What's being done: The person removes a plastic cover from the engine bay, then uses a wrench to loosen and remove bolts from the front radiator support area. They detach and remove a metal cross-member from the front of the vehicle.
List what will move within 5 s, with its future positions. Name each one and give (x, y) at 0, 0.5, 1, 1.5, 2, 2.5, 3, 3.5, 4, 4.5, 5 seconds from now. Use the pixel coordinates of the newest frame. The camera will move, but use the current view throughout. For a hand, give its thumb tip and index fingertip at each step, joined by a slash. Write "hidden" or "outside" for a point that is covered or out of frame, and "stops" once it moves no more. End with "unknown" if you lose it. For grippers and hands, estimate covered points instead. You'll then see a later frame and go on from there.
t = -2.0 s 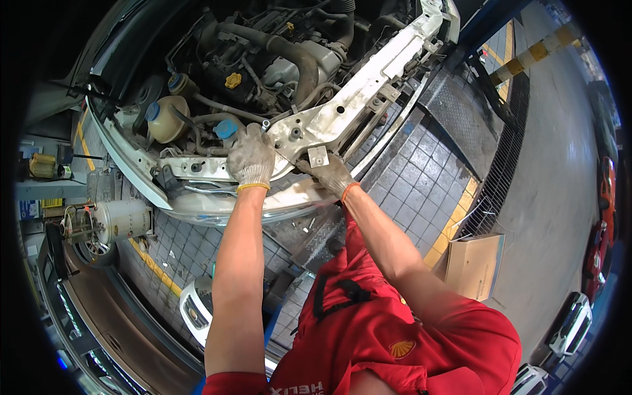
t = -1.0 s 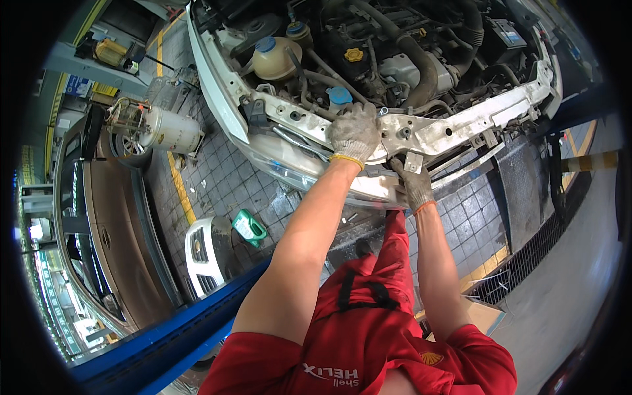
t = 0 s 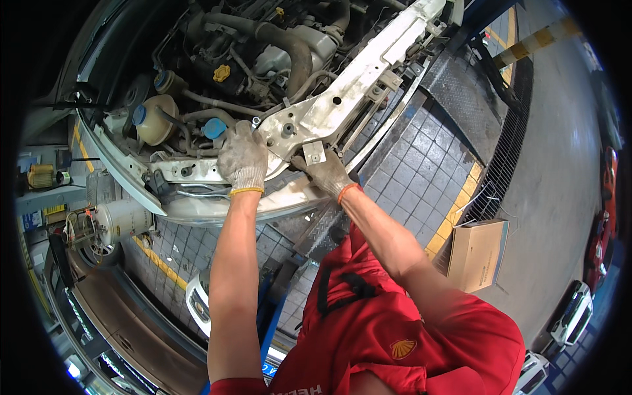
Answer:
small silver wrench: (255, 124) (254, 124) (255, 124) (257, 124) (256, 123) (256, 123) (258, 123) (256, 125) (249, 126) (268, 104) (274, 104)
left hand: (255, 132)/(243, 127) (255, 132)/(244, 127) (255, 132)/(244, 127) (256, 130)/(245, 127) (256, 132)/(245, 128) (257, 131)/(246, 126) (258, 131)/(247, 128) (256, 130)/(245, 127) (251, 133)/(240, 128) (278, 111)/(277, 106) (284, 107)/(284, 102)

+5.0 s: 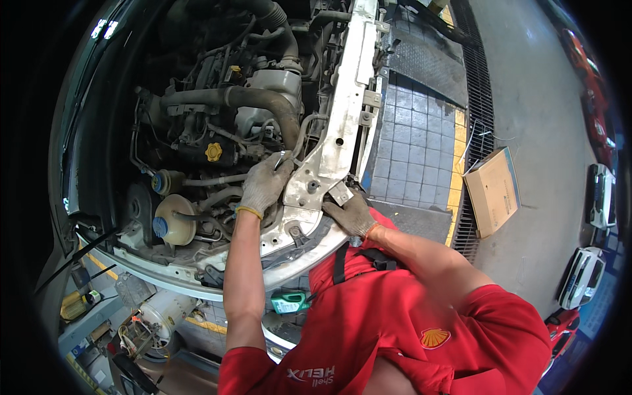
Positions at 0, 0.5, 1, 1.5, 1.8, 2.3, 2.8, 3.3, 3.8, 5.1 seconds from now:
small silver wrench: (279, 162) (293, 166) (276, 224) (328, 246) (349, 245) (334, 223) (334, 196) (333, 168) (325, 219) (305, 197)
left hand: (291, 162)/(285, 155) (299, 168)/(296, 157) (290, 217)/(285, 213) (305, 223)/(321, 215) (324, 216)/(342, 212) (311, 205)/(297, 189) (312, 202)/(298, 192) (311, 202)/(292, 191) (305, 195)/(293, 190) (302, 196)/(284, 189)
right hand: (324, 204)/(325, 193) (327, 203)/(327, 184) (320, 203)/(321, 193) (348, 270)/(342, 237) (357, 257)/(349, 240) (335, 227)/(333, 220) (338, 234)/(329, 227) (323, 173)/(332, 168) (325, 226)/(323, 213) (306, 206)/(313, 196)

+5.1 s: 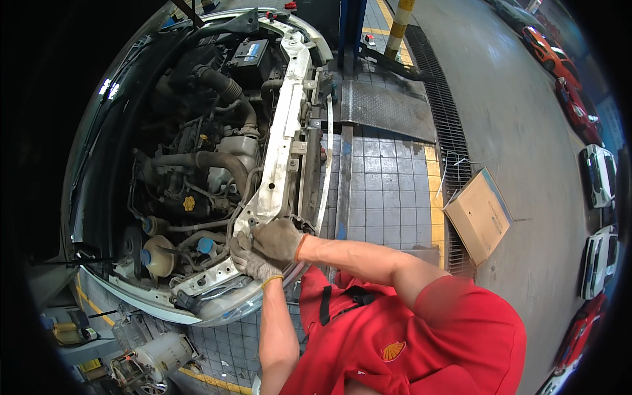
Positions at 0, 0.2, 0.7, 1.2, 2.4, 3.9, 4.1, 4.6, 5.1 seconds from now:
small silver wrench: (254, 235) (260, 209) hidden hidden hidden hidden hidden hidden hidden
right hand: (254, 242)/(261, 235) (261, 220)/(264, 217) (257, 229)/(260, 224) (251, 251)/(248, 239) (254, 222)/(254, 215) (250, 222)/(249, 217) (247, 237)/(248, 235) (248, 242)/(247, 236) (250, 245)/(243, 233)

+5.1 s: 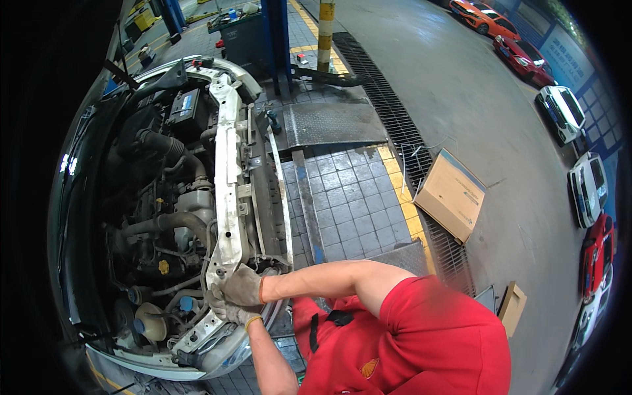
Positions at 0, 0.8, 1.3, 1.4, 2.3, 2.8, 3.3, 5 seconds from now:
small silver wrench: hidden hidden (236, 253) (235, 261) (238, 248) (236, 247) (237, 247) (249, 279)
left hand: (234, 287)/(212, 286) (235, 286)/(219, 282) (237, 280)/(222, 279) (237, 279)/(221, 278) (239, 280)/(221, 277) (236, 282)/(222, 279) (237, 282)/(220, 278) (238, 274)/(225, 271)
right hand: (227, 293)/(218, 283) (227, 273)/(237, 265) (227, 268)/(236, 259) (231, 272)/(238, 262) (231, 267)/(235, 256) (228, 262)/(234, 257) (224, 256)/(240, 253) (248, 285)/(245, 275)

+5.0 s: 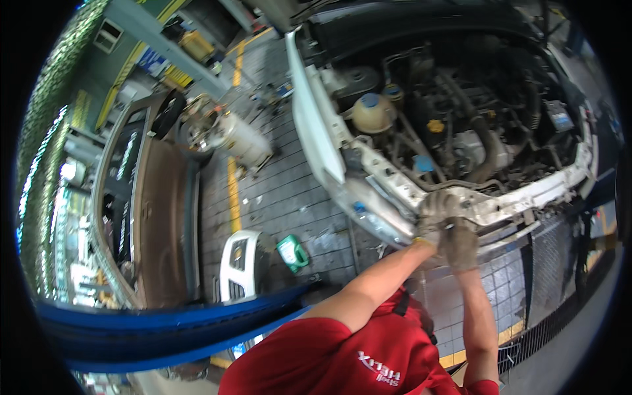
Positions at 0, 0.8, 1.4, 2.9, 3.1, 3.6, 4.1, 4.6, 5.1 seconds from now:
left hand: (449, 213)/(450, 198) (455, 214)/(453, 194) (455, 214)/(453, 195) (446, 215)/(448, 195) (438, 214)/(445, 191) (439, 212)/(438, 190) (443, 213)/(444, 191) (433, 207)/(434, 187) (437, 207)/(438, 188)
right hand: (444, 226)/(451, 222) (463, 207)/(467, 214) (451, 217)/(459, 222) (443, 214)/(448, 213) (454, 214)/(454, 214) (451, 213)/(454, 214) (439, 217)/(443, 213) (440, 209)/(441, 201) (437, 212)/(442, 205)

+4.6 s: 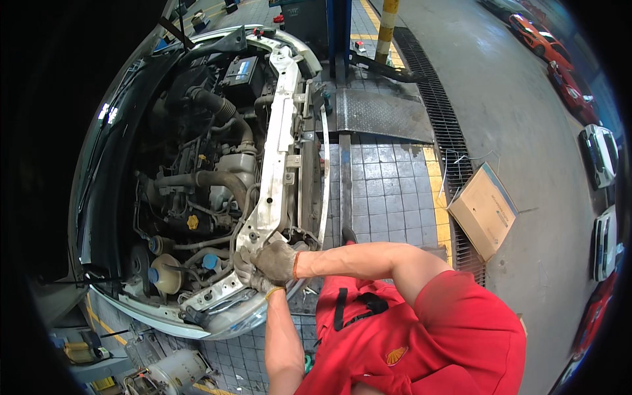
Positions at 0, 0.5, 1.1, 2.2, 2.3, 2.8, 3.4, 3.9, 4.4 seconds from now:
right hand: (255, 258)/(250, 252) (259, 260)/(256, 251) (256, 242)/(259, 239) (262, 251)/(265, 245) (260, 235)/(266, 235) stops

